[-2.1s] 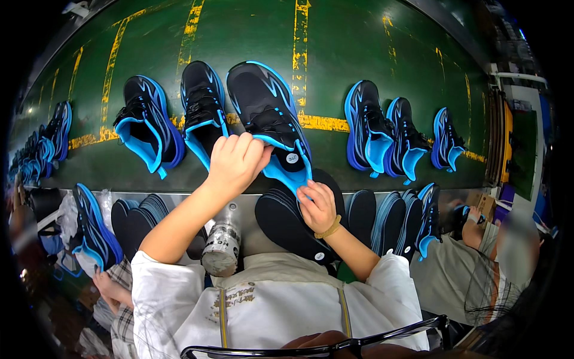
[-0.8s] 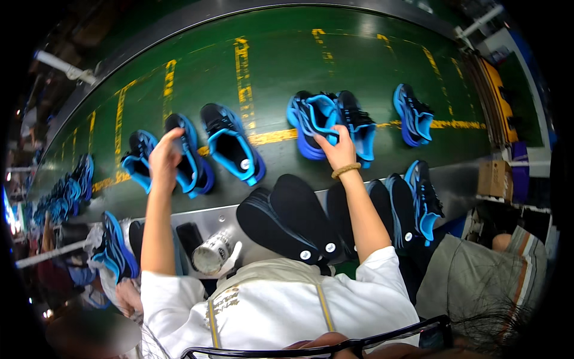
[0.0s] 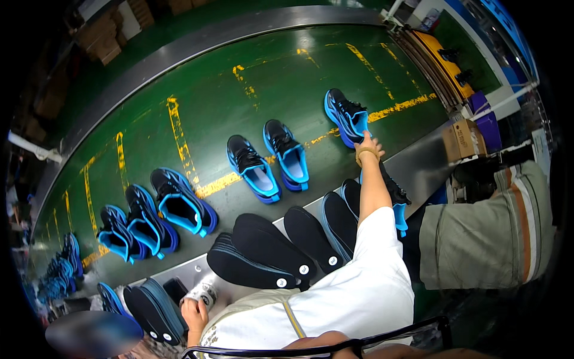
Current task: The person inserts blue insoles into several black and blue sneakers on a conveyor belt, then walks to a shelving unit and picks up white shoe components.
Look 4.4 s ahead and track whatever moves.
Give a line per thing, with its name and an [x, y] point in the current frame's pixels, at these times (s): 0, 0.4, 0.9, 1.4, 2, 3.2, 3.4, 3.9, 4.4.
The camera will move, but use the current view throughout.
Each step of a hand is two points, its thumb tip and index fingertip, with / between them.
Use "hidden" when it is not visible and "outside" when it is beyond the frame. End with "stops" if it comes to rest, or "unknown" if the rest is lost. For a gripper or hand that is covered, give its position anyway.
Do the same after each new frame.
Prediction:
black and blue sneaker: [346, 117] [342, 116] [330, 129] stops
left hand: [199, 302]/[197, 306] [199, 299]/[197, 299] [201, 285]/[197, 283] [200, 279]/[191, 274] [391, 292]/[395, 281] unknown
right hand: [356, 146]/[366, 136] [350, 123]/[354, 116] [355, 265]/[354, 260] [332, 327]/[333, 325] [383, 329]/[379, 327] unknown

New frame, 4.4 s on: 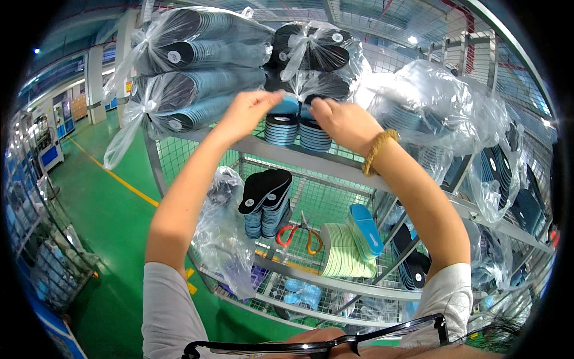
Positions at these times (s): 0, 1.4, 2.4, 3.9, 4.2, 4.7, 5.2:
black and blue insole: [284, 105] outside hidden hidden hidden hidden hidden
left hand: [281, 96]/[281, 106] outside unknown

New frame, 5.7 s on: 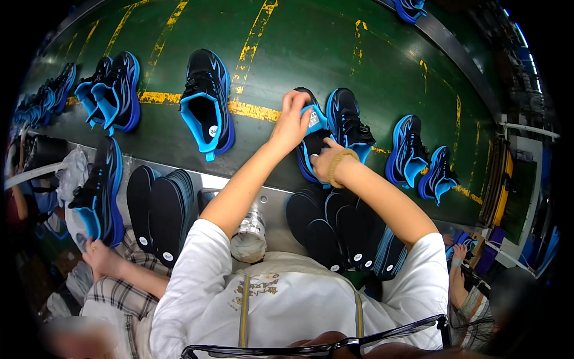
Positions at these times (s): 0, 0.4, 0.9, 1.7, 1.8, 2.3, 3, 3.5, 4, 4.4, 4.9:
black and blue sneaker: [349, 126] [349, 126] [349, 126] [349, 126] [349, 126] [349, 142] [348, 140] [346, 139] [346, 139] [345, 136] [342, 135]
black and blue insole: hidden hidden [408, 245] [411, 234] [423, 222] [365, 166] [362, 153] [359, 149] [356, 148] [358, 150] [360, 154]
left hand: [312, 112]/[305, 96] [315, 134]/[315, 121] [299, 107]/[302, 98] [326, 111]/[317, 109] [343, 131]/[339, 118] [365, 123]/[351, 122] [359, 126]/[345, 129] [358, 130]/[349, 123] [361, 129]/[350, 118] [370, 146]/[366, 130] [362, 151]/[366, 134]
right hand: [319, 175]/[322, 170] [322, 188]/[326, 184] [346, 184]/[348, 180] [393, 239]/[398, 234] [408, 222]/[409, 219] [359, 166]/[361, 164] [357, 167]/[358, 163] [349, 152]/[351, 151] [352, 167]/[345, 154] [334, 142]/[331, 130] [328, 137]/[327, 131]

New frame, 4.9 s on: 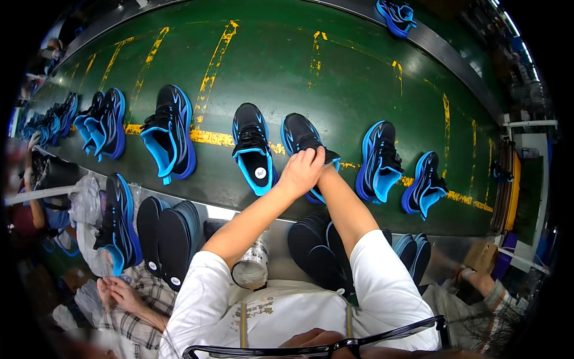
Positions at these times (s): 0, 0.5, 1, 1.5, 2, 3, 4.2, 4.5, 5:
black and blue sneaker: [379, 162] [379, 162] [379, 162] [379, 162] [379, 162] [381, 167] [380, 170] [386, 174] [390, 172]
black and blue insole: [326, 267] [326, 267] [326, 267] [330, 265] [337, 263] [378, 171] [375, 173] [381, 178] [386, 190]
left hand: [323, 167]/[322, 149] [309, 139]/[301, 139] [304, 175]/[303, 160] [289, 144]/[285, 134] [303, 123]/[305, 128] [394, 156]/[376, 161] [391, 162]/[380, 159] [390, 156]/[381, 145] [384, 171]/[387, 167]
right hand: [298, 155]/[298, 149] [309, 199]/[322, 192] [315, 220]/[319, 218] [340, 262]/[348, 248] [347, 289]/[358, 275] [379, 188]/[378, 185] [374, 195]/[371, 177] [374, 189]/[373, 184] [386, 214]/[390, 212]

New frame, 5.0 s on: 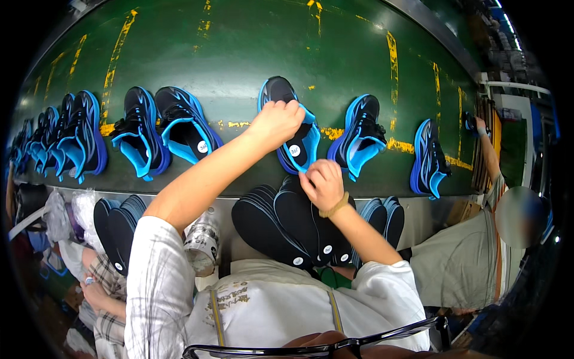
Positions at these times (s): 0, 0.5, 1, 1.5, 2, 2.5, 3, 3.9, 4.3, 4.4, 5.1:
black and blue sneaker: [430, 158] [430, 158] [430, 158] [430, 158] [430, 158] [430, 158] [430, 158] [430, 158] [430, 158] [427, 159] [440, 153]
black and blue insole: [296, 146] [292, 144] [295, 132] stops
black and blue insole: hidden hidden [356, 221] [382, 215] [382, 165] [376, 154] [361, 145] [368, 155] [385, 165] stops
left hand: [290, 124]/[292, 118] [288, 118]/[285, 113] [289, 87]/[295, 90] [365, 142]/[367, 122] [383, 129]/[363, 126] [381, 130]/[364, 129] [378, 128]/[361, 129] [363, 133]/[363, 128] [356, 130]/[352, 125] [361, 131]/[357, 126] [230, 233]/[225, 233]
right hand: [301, 177]/[307, 173] [286, 168]/[290, 154] [324, 232]/[339, 218] [367, 232]/[371, 226] [378, 166]/[378, 168] [366, 167]/[371, 164] [356, 150]/[355, 149] [349, 175]/[352, 167] [412, 181]/[424, 175] [417, 185]/[424, 182] [440, 159]/[448, 156]

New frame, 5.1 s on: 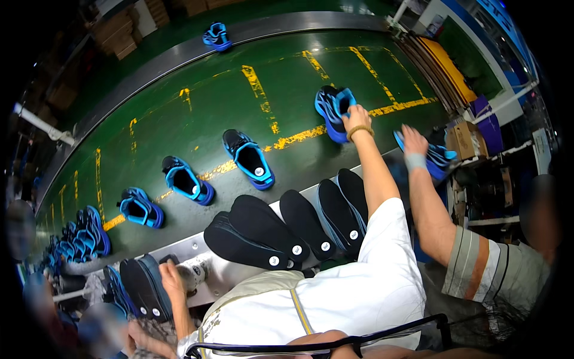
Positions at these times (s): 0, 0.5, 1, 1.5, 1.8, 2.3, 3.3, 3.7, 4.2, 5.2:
black and blue sneaker: [248, 159] [246, 158] [247, 175] hidden hidden hidden hidden hidden hidden hidden
left hand: [169, 263]/[170, 266] [193, 264]/[189, 264] [187, 259]/[181, 254] [412, 327]/[417, 323] [424, 358]/[427, 357] outside outside outside outside outside
right hand: [340, 117]/[347, 108] [260, 179]/[264, 159] [284, 272]/[284, 269] [362, 338]/[365, 334] [355, 356]/[355, 355] outside outside outside outside outside

